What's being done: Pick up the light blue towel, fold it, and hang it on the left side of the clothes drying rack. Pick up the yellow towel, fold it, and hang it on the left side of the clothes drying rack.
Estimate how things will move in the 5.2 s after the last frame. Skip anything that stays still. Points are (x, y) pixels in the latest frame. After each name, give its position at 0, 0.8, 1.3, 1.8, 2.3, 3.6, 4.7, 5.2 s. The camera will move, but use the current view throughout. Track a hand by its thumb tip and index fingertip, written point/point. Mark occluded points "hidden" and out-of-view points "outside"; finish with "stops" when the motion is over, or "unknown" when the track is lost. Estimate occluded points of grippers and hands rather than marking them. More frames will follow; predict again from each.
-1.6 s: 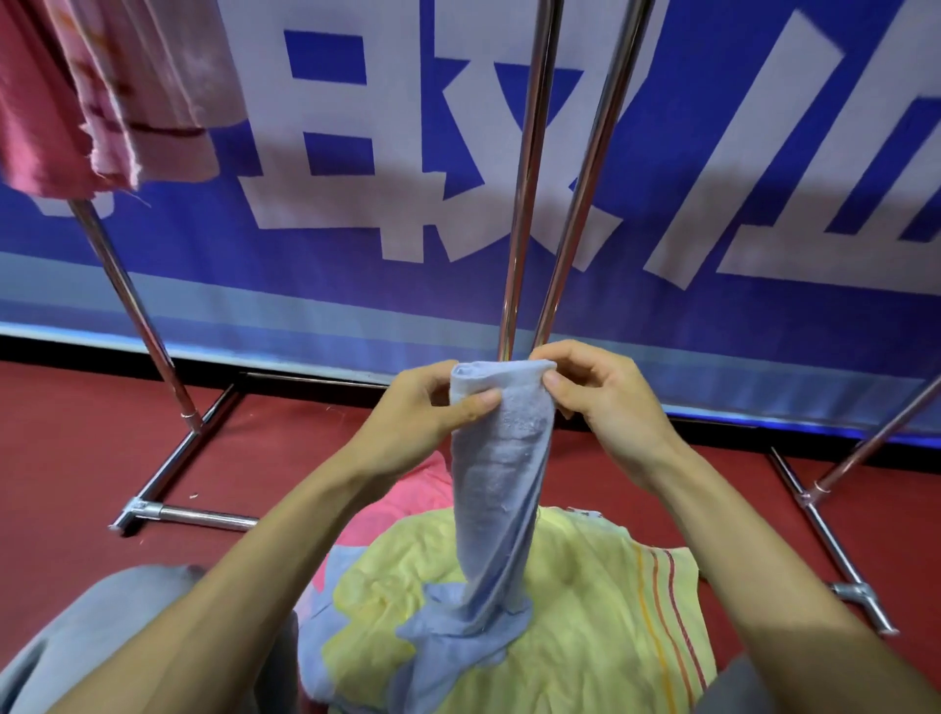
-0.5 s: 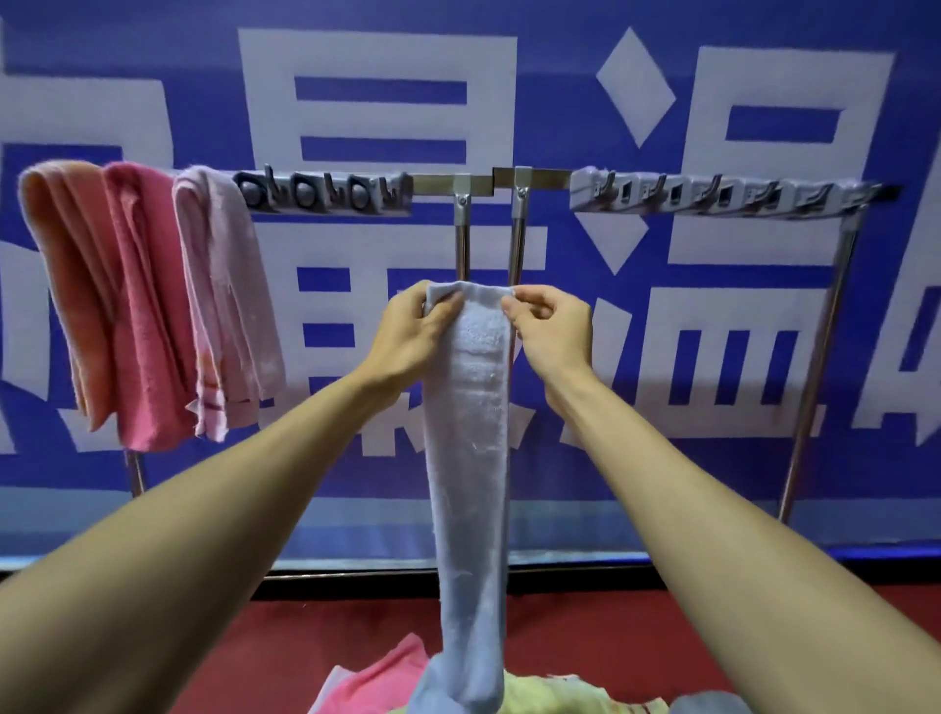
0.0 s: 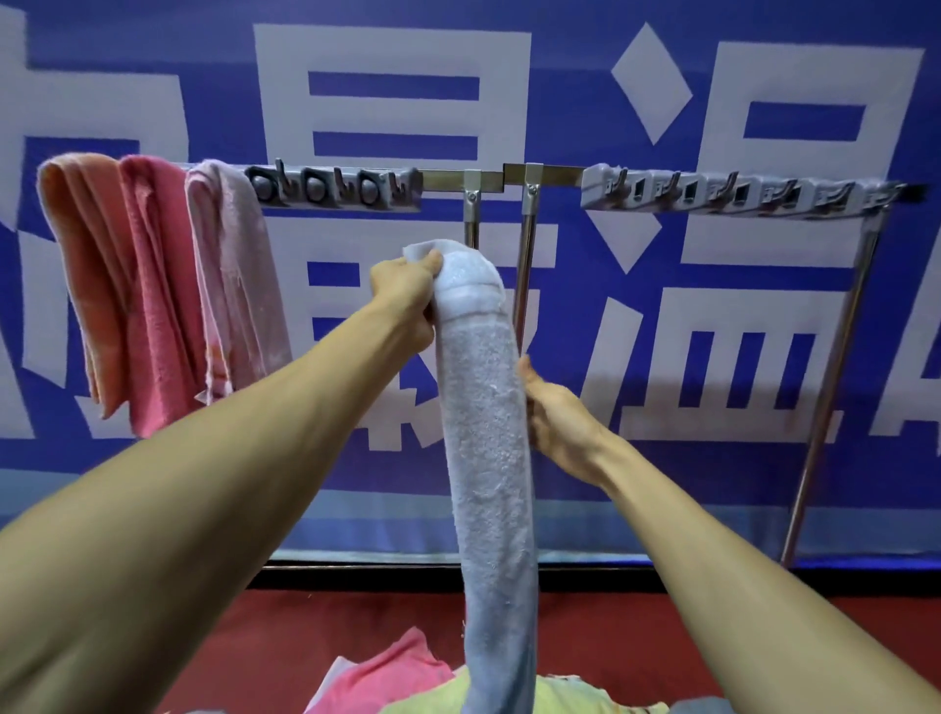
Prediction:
light blue towel: (490, 471) (464, 478) (474, 472) (404, 353) (358, 341) (305, 299) (299, 366) (299, 366)
left hand: (447, 260)/(446, 263) (441, 405)/(473, 440) (477, 330)/(493, 338) (463, 229)/(447, 287) (342, 264)/(361, 291) (276, 164)/(279, 191) (463, 539)/(468, 537) (569, 676)/(574, 678)
right hand: (512, 363)/(478, 395) (478, 349)/(458, 353) (541, 350)/(542, 361) (461, 267)/(435, 308) (408, 189)/(386, 202) (318, 237)/(326, 248) (500, 494)/(500, 499) (623, 680)/(622, 689)

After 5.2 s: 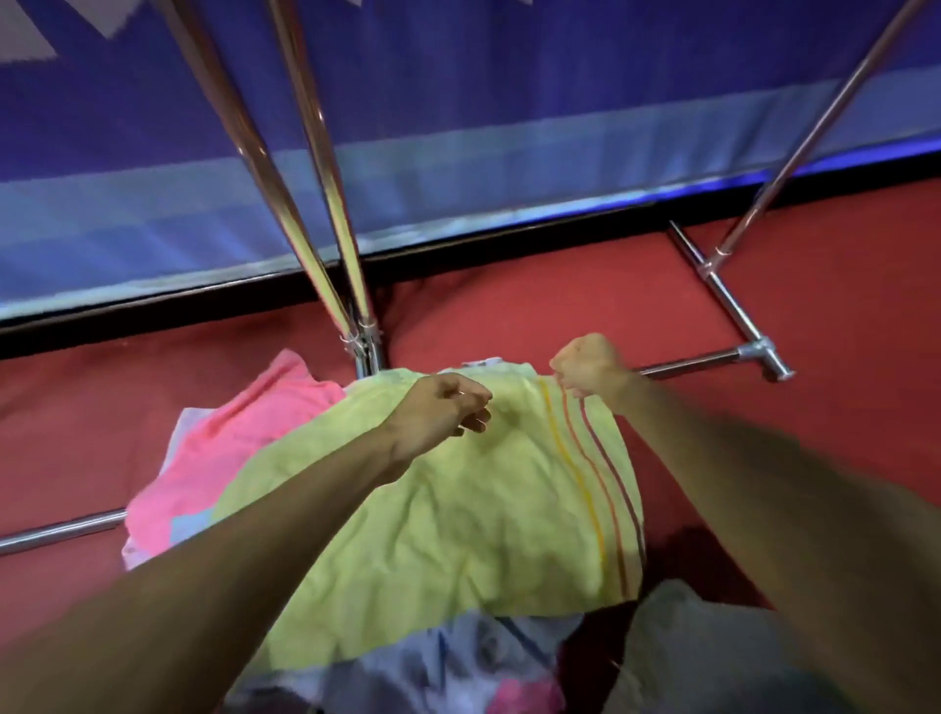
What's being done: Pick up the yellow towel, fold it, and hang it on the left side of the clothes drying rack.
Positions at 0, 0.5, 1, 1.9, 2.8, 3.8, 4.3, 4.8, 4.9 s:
yellow striped towel: (456, 523) (449, 521) (369, 536) (195, 576) (148, 551) (151, 568) (170, 587) (184, 598) (171, 613)
left hand: (481, 400)/(489, 401) (525, 405)/(534, 406) (383, 351)/(394, 335) (12, 414)/outside outside outside outside outside/(24, 224) outside
right hand: (556, 367)/(554, 375) (589, 427)/(602, 426) (418, 370)/(420, 371) (123, 353)/(52, 327) (103, 275)/(201, 295) (81, 234)/(72, 235) (74, 261)/(76, 262) (117, 243)/(91, 259) (131, 198)/(148, 181)

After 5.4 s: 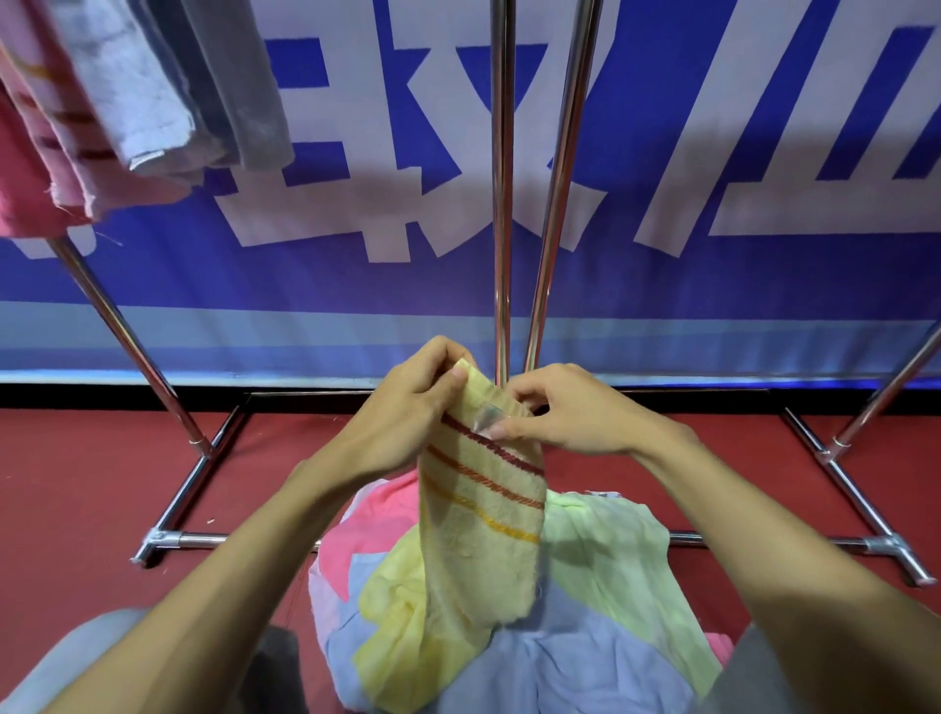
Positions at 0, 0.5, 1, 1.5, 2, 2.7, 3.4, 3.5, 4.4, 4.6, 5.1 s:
yellow striped towel: (468, 537) (431, 523) (441, 367) (522, 18) (510, 409) (513, 518) (522, 527) (523, 523) (538, 442) (534, 372) (533, 221)
left hand: (470, 363)/(473, 379) (420, 330)/(415, 351) outside unknown
right hand: (483, 434)/(508, 430) (506, 404)/(539, 400) outside unknown

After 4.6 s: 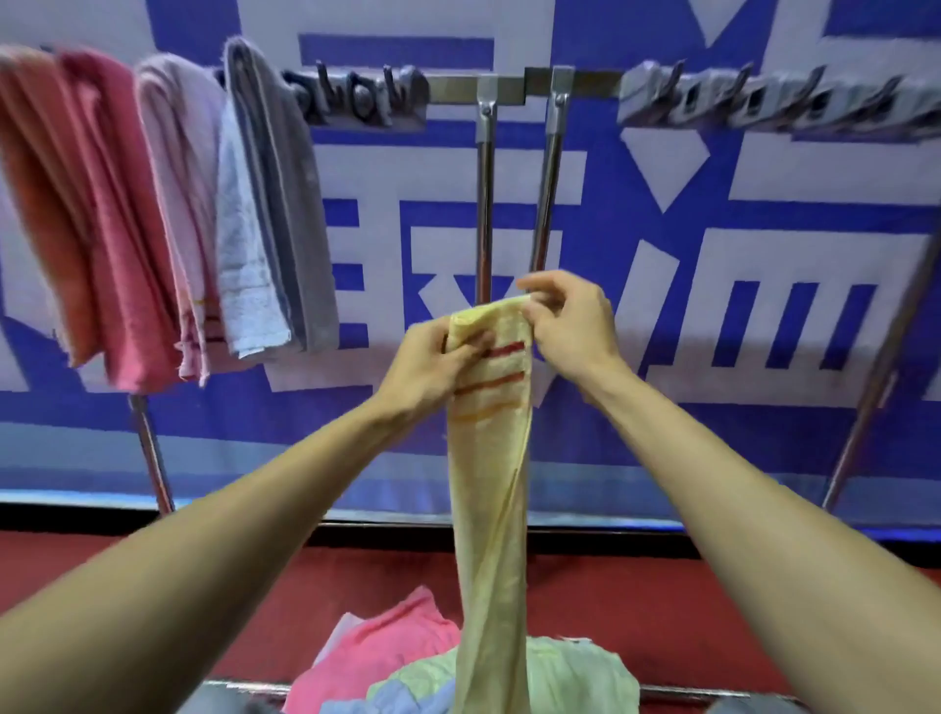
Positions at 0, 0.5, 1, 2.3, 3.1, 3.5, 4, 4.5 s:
yellow striped towel: (490, 508) (481, 429) (477, 443) (473, 421) (454, 272) (435, 307) (353, 245) (350, 268)
left hand: (495, 332)/(504, 333) (491, 170)/(505, 170) (457, 177)/(460, 187) (463, 290)/(475, 276) (488, 121)/(476, 208) (415, 173)/(438, 207) (305, 64)/(331, 81) (328, 117)/(324, 121)
right hand: (523, 298)/(516, 279) (546, 162)/(556, 147) (501, 308)/(478, 363) (538, 255)/(528, 246) (510, 132)/(472, 151) (478, 100)/(454, 94) (362, 116)/(347, 124) (355, 131)/(363, 148)

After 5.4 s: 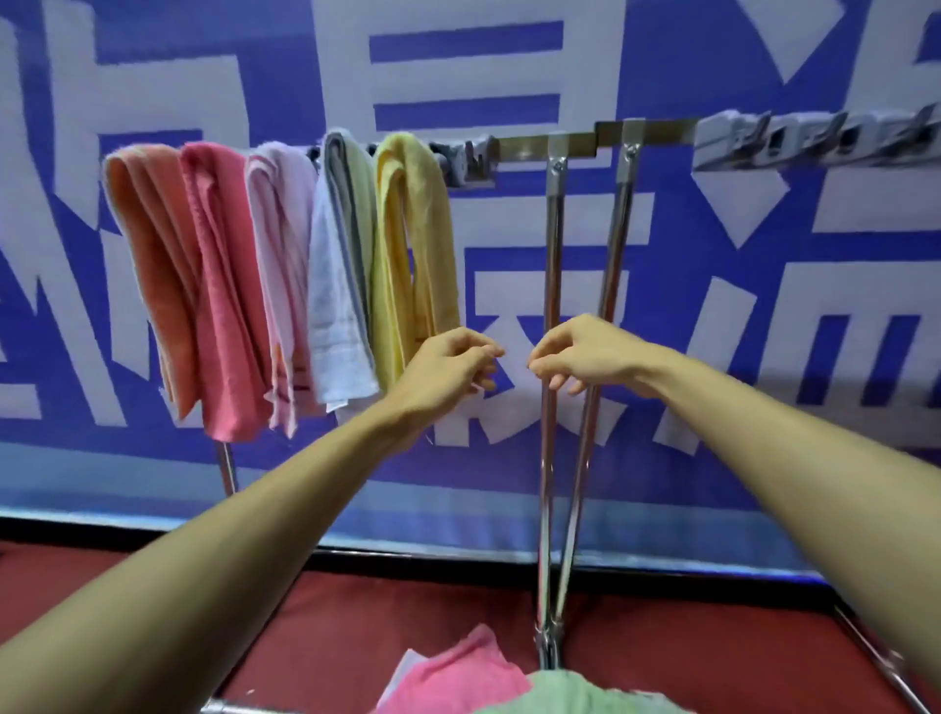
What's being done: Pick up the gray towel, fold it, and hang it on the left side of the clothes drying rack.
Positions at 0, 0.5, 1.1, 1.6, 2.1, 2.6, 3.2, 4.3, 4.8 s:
gray-blue towel with white tag: hidden outside outside outside outside (499, 681) (558, 682) (500, 650) (513, 647)
left hand: (490, 347)/(505, 356) (607, 645)/(621, 652) outside outside (588, 616)/(587, 620) (489, 569)/(495, 567) (550, 572)/(558, 583) (422, 516)/(425, 517) (470, 516)/(473, 517)
right hand: (533, 365)/(527, 368) (674, 621)/(672, 626) outside outside outside (567, 596)/(578, 600) (553, 558)/(579, 542) (597, 650)/(603, 646) (567, 558)/(572, 561)

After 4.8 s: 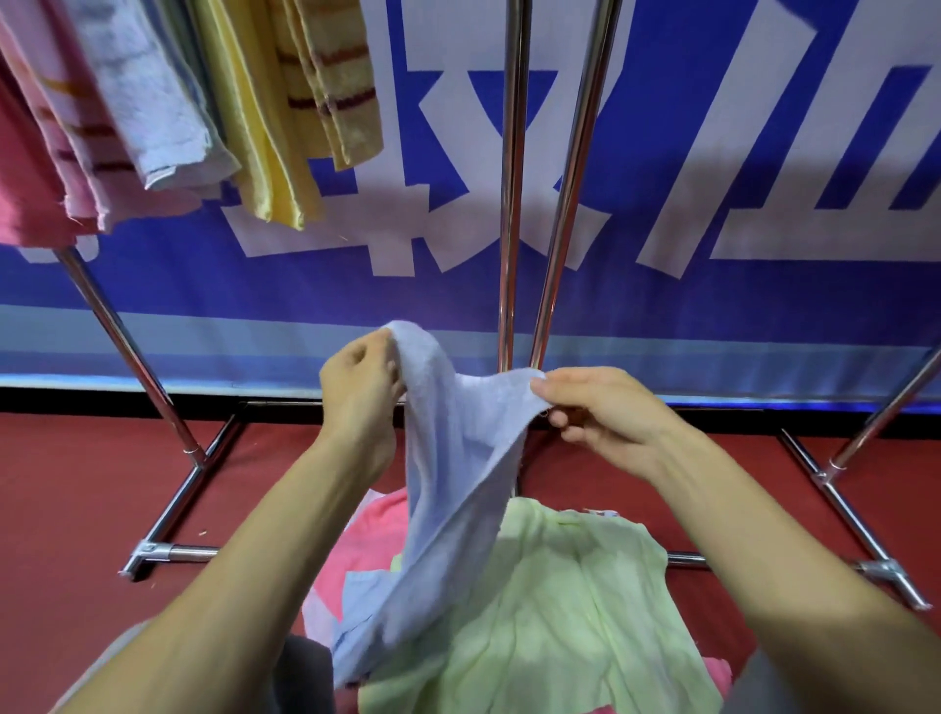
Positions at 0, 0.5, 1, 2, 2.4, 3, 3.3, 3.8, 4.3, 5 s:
gray-blue towel with white tag: (448, 493) (475, 534) (482, 542) (447, 505) (442, 469) outside outside (561, 339) (523, 537) (519, 557)
left hand: (399, 341)/(403, 343) (492, 366)/(496, 371) (511, 401)/(512, 389) (421, 343)/(424, 348) (384, 258)/(375, 257) unknown
right hand: (527, 388)/(533, 390) (511, 391)/(514, 393) (517, 388)/(508, 396) (516, 417)/(539, 418) (557, 310)/(558, 294) unknown

